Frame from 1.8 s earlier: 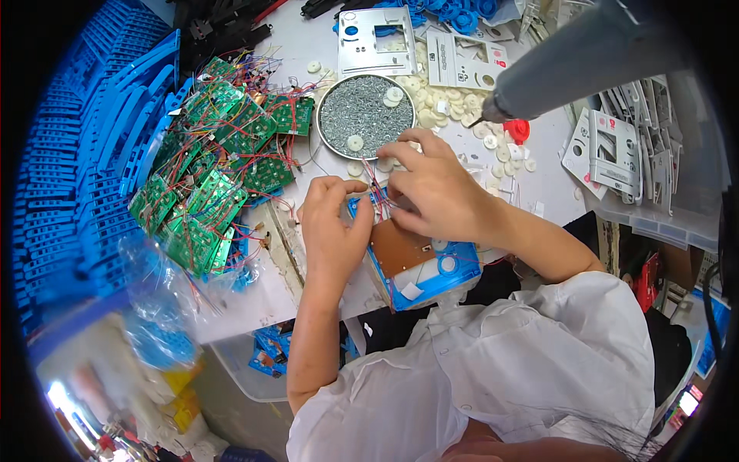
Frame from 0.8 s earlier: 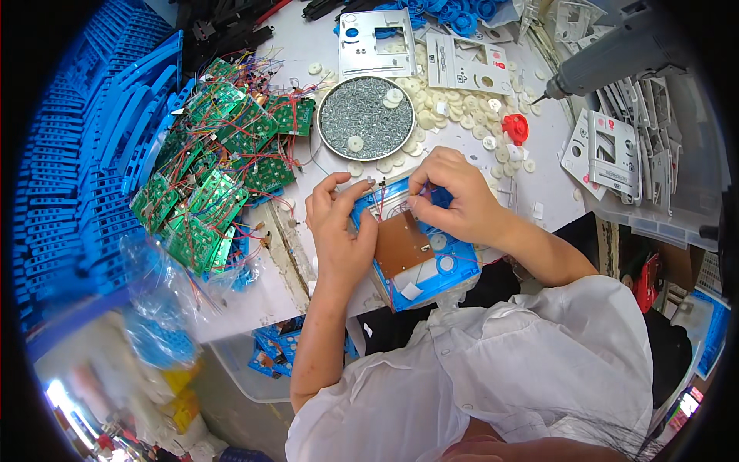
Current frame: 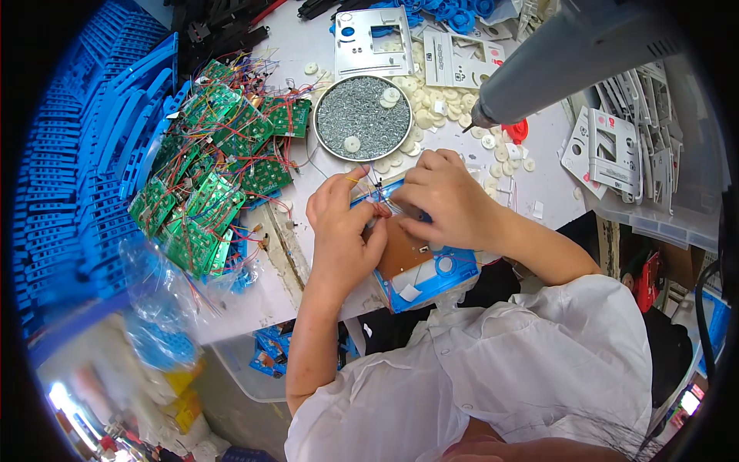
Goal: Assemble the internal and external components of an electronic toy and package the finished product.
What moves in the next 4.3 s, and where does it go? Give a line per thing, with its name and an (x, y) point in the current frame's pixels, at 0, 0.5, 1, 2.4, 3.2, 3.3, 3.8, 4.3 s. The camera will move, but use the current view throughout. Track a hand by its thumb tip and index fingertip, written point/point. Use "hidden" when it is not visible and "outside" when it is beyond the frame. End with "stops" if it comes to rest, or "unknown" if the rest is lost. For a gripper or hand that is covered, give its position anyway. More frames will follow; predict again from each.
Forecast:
thin colored circuit board wires: (380, 200) (376, 201) (380, 206) (386, 213) (418, 223) (417, 223) (412, 216) (412, 214)
left hand: (381, 224)/(382, 215) (379, 223)/(380, 212) (381, 220)/(378, 206) (372, 199)/(364, 193) (401, 217)/(399, 209) stops
right hand: (407, 219)/(402, 202) (393, 218)/(401, 206) (412, 224)/(412, 215) (424, 215)/(423, 208) (436, 234)/(437, 223) (431, 233)/(435, 221) (423, 223)/(432, 213) (437, 239)/(434, 223)

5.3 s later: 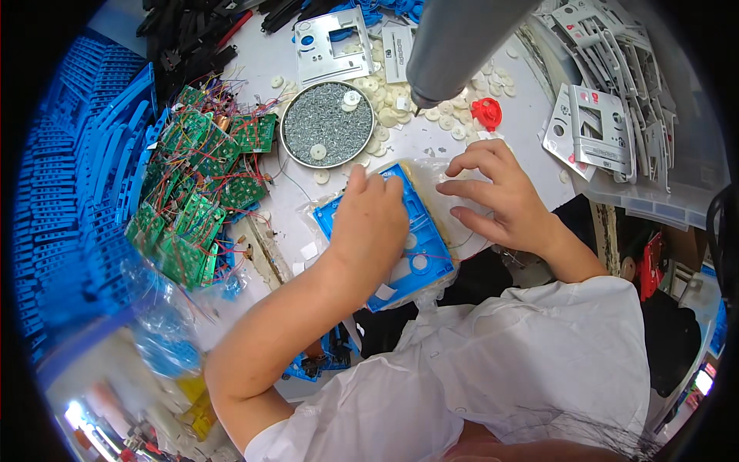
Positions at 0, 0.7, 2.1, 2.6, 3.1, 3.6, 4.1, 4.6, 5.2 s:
thin colored circuit board wires: hidden hidden (382, 213) (381, 213) (380, 214) (370, 216) (347, 213) (351, 208) (353, 207)
left hand: (388, 227)/(385, 217) (380, 218)/(372, 206) (373, 210)/(373, 208) (378, 216)/(373, 211) (371, 235)/(371, 212) (377, 233)/(382, 212) (337, 230)/(336, 216) (331, 218)/(326, 212) (355, 214)/(350, 210)
right hand: (464, 212)/(445, 189) (466, 203)/(453, 183) (410, 244)/(394, 222) (412, 244)/(394, 222) (420, 249)/(398, 218) (422, 247)/(401, 219) (423, 241)/(405, 223) (366, 190)/(351, 183) (381, 217)/(357, 199)

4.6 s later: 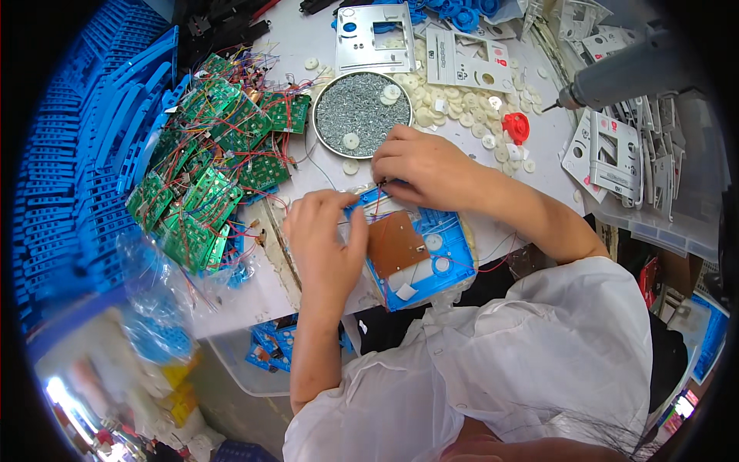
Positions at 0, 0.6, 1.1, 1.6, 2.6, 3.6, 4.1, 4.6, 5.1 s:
black plastic mechanism: hidden hidden hidden hidden (423, 213) (388, 227) (398, 237) stops
thin colored circuit board wires: (378, 202) (385, 200) (390, 210) (385, 220) (357, 223) (360, 228) (375, 224) stops
left hand: (359, 211)/(354, 203) (383, 209)/(380, 204) (385, 215)/(383, 209) (385, 228)/(383, 220) (350, 223)/(347, 218) (357, 236)/(356, 228) (368, 247)/(372, 243) (364, 255)/(366, 249) (367, 258)/(366, 257)
right hand: (395, 186)/(382, 177) (412, 215)/(392, 194) (426, 207)/(388, 176) (308, 45)/(293, 29) (442, 172)/(447, 210) (419, 227)/(390, 197) (432, 254)/(418, 221) (428, 256)/(401, 225) (425, 258)/(398, 241)

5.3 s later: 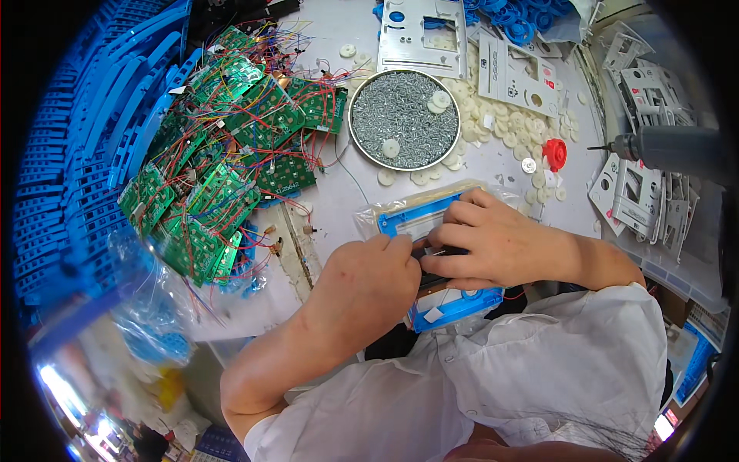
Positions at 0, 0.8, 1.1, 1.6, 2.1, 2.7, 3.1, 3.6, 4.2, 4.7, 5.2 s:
gray electric screwdriver: (679, 150) (679, 150) (679, 150) (679, 150) (679, 150) (679, 150) (679, 150) (679, 150) (678, 141) (615, 360) (618, 359)
thin colored circuit board wires: (418, 249) (402, 253) (413, 254) (409, 262) (413, 264) (409, 260) (407, 258) stops
left hand: (400, 279)/(396, 280) (409, 286)/(403, 260) (408, 262)/(403, 256) (410, 270)/(403, 265) (409, 271)/(401, 270) (411, 265)/(401, 266) (413, 258)/(404, 260) (396, 125)/(387, 124) (433, 255)/(439, 246) (435, 304)/(439, 297) (442, 307)/(430, 285)
right hand: (452, 283)/(434, 267) (454, 283)/(432, 264) (456, 282)/(434, 262) (461, 283)/(439, 267) (462, 284)/(442, 267) (455, 283)/(431, 262) (460, 287)/(428, 255) (490, 293)/(479, 250) (664, 183)/(641, 67) (509, 407)/(520, 380) (523, 405)/(532, 377)

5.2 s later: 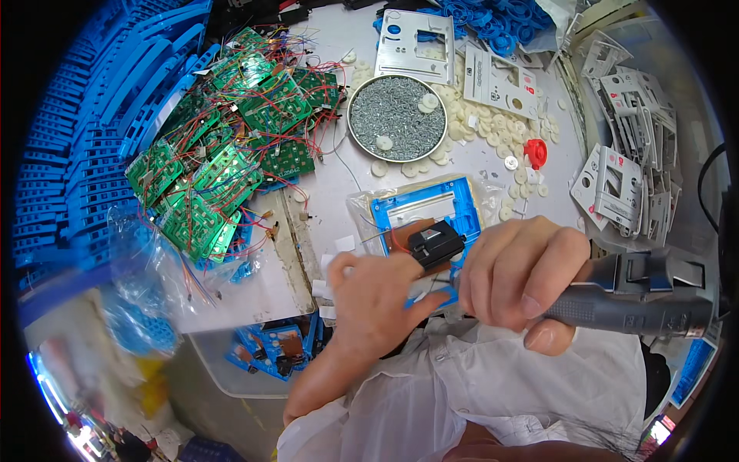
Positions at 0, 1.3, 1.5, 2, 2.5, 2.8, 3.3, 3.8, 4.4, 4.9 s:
gray electric screwdriver: (612, 295) (523, 315) (510, 327) (638, 89) (638, 89) (638, 89) (638, 89) (638, 89) (638, 89) (651, 95)
black plastic mechanism: (432, 246) (408, 255) (407, 261) (411, 204) (423, 205) (431, 207) (425, 207) (424, 207) (431, 207) (447, 196)
thin colored circuit board wires: (397, 240) (397, 240) (397, 240) (401, 235) (404, 230) stops
left hand: (433, 292)/(421, 265) (413, 281)/(403, 266) (412, 280)/(403, 266) (395, 239)/(382, 220) (386, 233)/(374, 217) (393, 257)/(392, 236) (394, 255)/(402, 240) (394, 255)/(403, 242) (391, 250)/(396, 235) (409, 114)/(399, 115)
right hand: (525, 353)/(530, 311) (417, 303)/(431, 292) (406, 301)/(424, 293) (511, 234)/(601, 139) (456, 211)/(441, 198) (464, 222)/(443, 199) (462, 224)/(431, 192) (465, 219)/(439, 194) (467, 224)/(460, 191) (583, 80)/(593, 41)

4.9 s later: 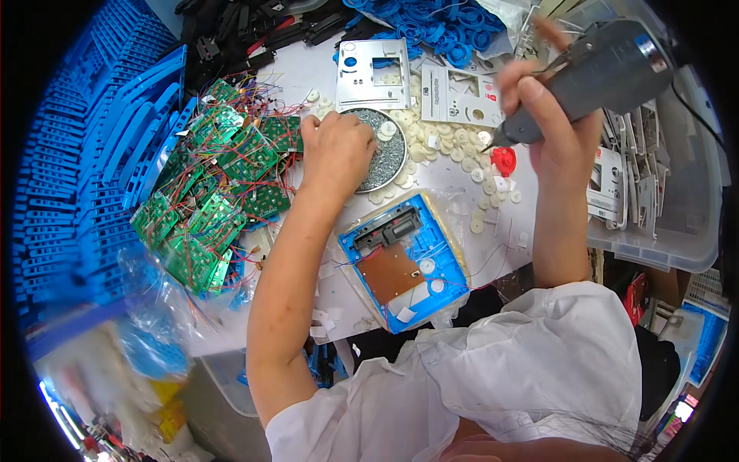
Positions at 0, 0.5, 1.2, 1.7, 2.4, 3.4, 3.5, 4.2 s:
gray electric screwdriver: (589, 81) (531, 107) (576, 214) (518, 168) (565, 136) (563, 120) stops
left hand: (372, 143)/(363, 145) (373, 140)/(363, 136) (409, 245)/(408, 236) (398, 242)/(400, 228) (408, 309)/(394, 287) (383, 311)/(380, 310) (392, 322)/(387, 320) (406, 314)/(406, 309)
right hand: (514, 85)/(525, 37) (434, 179)/(415, 108) (475, 291)/(474, 224) (401, 206)/(413, 176) (463, 185)/(468, 110) (427, 322)/(420, 321) (424, 316)/(420, 311) (417, 310)/(411, 304)

